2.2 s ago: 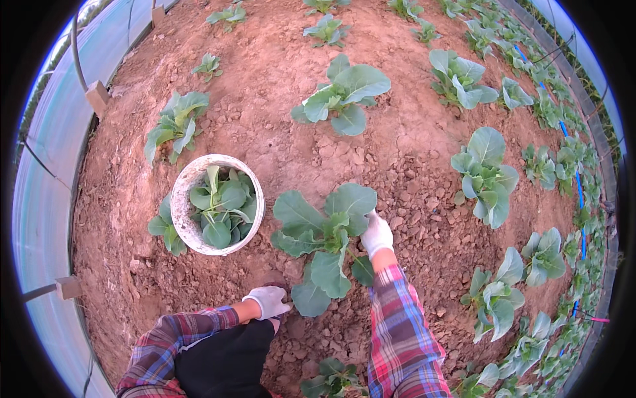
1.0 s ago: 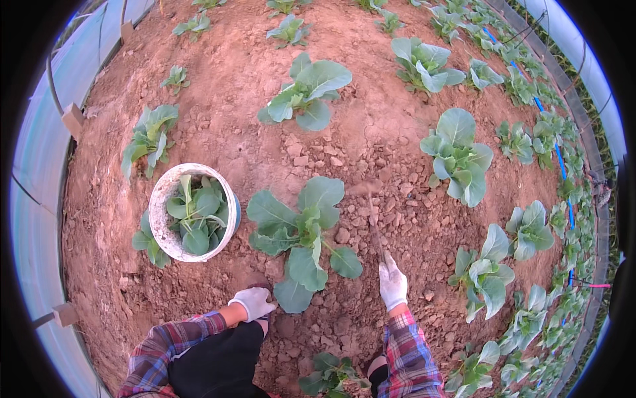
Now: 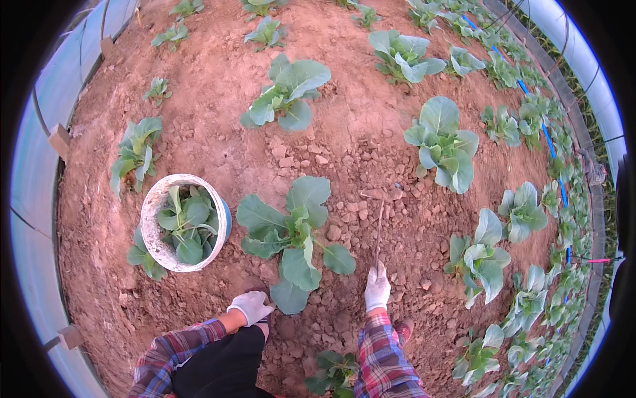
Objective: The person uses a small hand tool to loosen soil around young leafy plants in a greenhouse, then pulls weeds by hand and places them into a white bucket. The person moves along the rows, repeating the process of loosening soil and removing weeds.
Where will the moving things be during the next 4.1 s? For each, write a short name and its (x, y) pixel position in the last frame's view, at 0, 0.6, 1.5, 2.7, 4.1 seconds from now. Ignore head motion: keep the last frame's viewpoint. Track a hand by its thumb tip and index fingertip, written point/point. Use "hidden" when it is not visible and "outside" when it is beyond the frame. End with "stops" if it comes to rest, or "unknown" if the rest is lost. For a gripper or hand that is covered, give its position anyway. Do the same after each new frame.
small metal hand hoe: (380, 231) (310, 166) (363, 205) (389, 206) (323, 157)
left hand: (273, 305)/(262, 303) (277, 307)/(267, 303) (177, 279)/(190, 273) (214, 126)/(216, 142) (158, 387)/(162, 370)
right hand: (373, 267)/(380, 259) (331, 207)/(331, 194) (379, 241)/(380, 228) (401, 223)/(408, 222) (309, 179)/(322, 172)

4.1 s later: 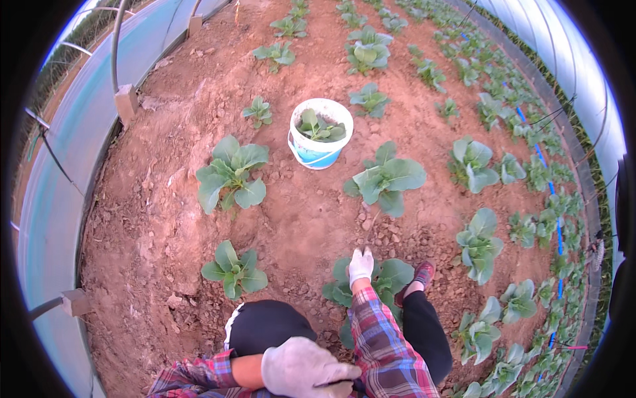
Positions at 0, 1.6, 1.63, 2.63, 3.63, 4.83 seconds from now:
small metal hand hoe: (369, 235) (283, 304) (283, 301) (310, 212) (275, 221) (246, 258)
left hand: (338, 391)/(353, 376) (314, 390)/(331, 374) (314, 391)/(331, 375) (330, 378)/(343, 361) (324, 371)/(335, 353) (332, 379)/(340, 361)
right hand: (356, 249)/(364, 245) (284, 340)/(292, 323) (286, 338)/(293, 323) (294, 242)/(303, 231) (277, 262)/(285, 246) (264, 294)/(265, 276)

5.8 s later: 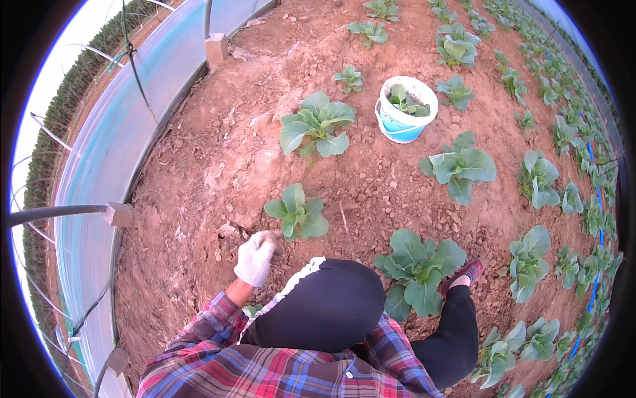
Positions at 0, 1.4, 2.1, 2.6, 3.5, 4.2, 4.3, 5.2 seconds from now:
small metal hand hoe: (347, 227) (401, 204) stops
left hand: (272, 238)/(279, 241) (288, 221)/(290, 221) (299, 229)/(290, 227) (296, 229)/(292, 225) (293, 231)/(291, 225) (283, 225)/(288, 222) (285, 227)/(288, 222) (288, 231)/(290, 228)
right hand: (348, 287)/(354, 273) (417, 216)/(419, 210) stops

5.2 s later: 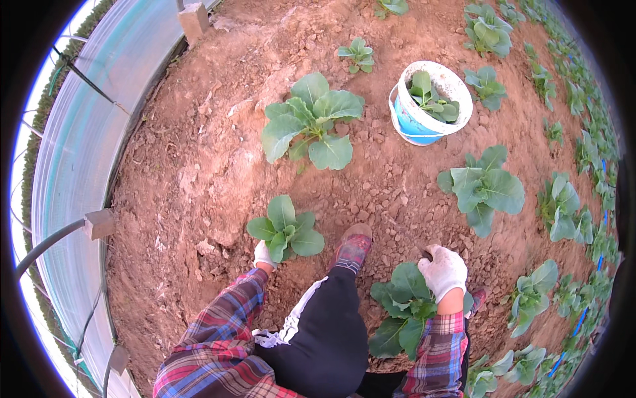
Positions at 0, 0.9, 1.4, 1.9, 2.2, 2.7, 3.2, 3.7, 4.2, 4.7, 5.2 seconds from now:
small metal hand hoe: (409, 242) (410, 241) (417, 244) (418, 243) (415, 239) (421, 240) (420, 238) (416, 236) (367, 200) (342, 196) (344, 213)
bunch of plucked green leaves: hidden hidden (382, 95) (442, 106) hidden hidden hidden hidden hidden hidden hidden
left hand: (281, 239)/(284, 234) (280, 244)/(276, 238) (399, 128)/(391, 109) (398, 189)/(397, 181) (333, 186)/(328, 180) (323, 133)/(323, 124) (309, 172)/(302, 162) (303, 164)/(300, 163) (304, 171)/(302, 168) (306, 173)/(303, 169) (295, 168)/(295, 163)
right hand: (427, 262)/(432, 252) (421, 259)/(427, 257) (429, 262)/(431, 262) (429, 261)/(432, 259) (427, 261)/(432, 254) (435, 258)/(438, 250) (434, 258)/(440, 252) (435, 263)/(438, 255) (382, 235)/(387, 229) (342, 232)/(348, 224) (352, 247)/(358, 237)

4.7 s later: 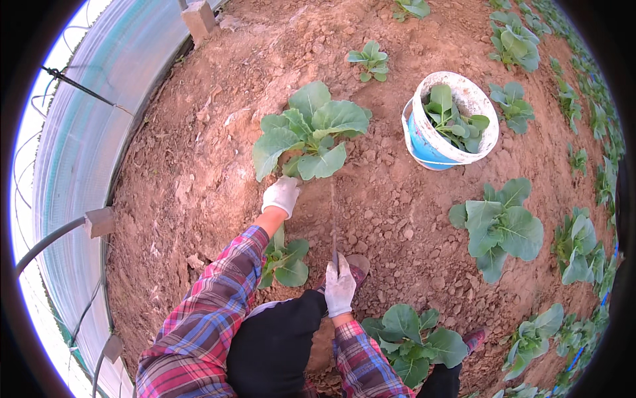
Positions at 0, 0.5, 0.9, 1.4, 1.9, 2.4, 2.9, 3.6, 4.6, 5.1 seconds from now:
small metal hand hoe: (334, 221) (337, 238) (324, 220) (342, 241) (361, 268) (348, 232) (270, 213) (240, 235) (181, 215) (178, 185)
left hand: (298, 189)/(295, 185) (287, 183)/(287, 178) (277, 165)/(273, 163) (279, 193)/(281, 190) (447, 123)/(439, 102) (316, 266)/(315, 267) (275, 227)/(281, 227) (239, 271)/(241, 275) (189, 246)/(188, 247) (183, 213)/(183, 218)
right hand: (331, 262)/(339, 251) (341, 277)/(349, 265) (326, 263)/(336, 251) (344, 282)/(351, 270) (363, 290)/(369, 279) (354, 276)/(362, 264) (293, 276)/(302, 245) (351, 286)/(356, 271) (367, 299)/(370, 287) (354, 308)/(359, 296)

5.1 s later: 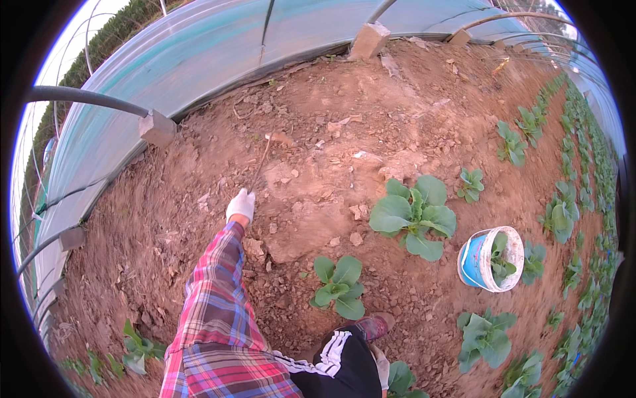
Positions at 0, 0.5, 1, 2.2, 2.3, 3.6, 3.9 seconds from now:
small metal hand hoe: (260, 165) (223, 180) (285, 157) (358, 177) (357, 178) (302, 197) (335, 254)
left hand: (249, 193)/(243, 196) (219, 208)/(213, 210) (304, 183)/(299, 184) (343, 199)/(335, 196) (339, 200)/(331, 197) (293, 226)/(292, 230) (303, 271)/(297, 265)
right hand: (368, 351)/(371, 343) (362, 361)/(363, 351) (368, 363)/(372, 356) (367, 364)/(370, 358) (366, 364)/(370, 359) (363, 361)/(366, 355) (360, 357)/(363, 351)

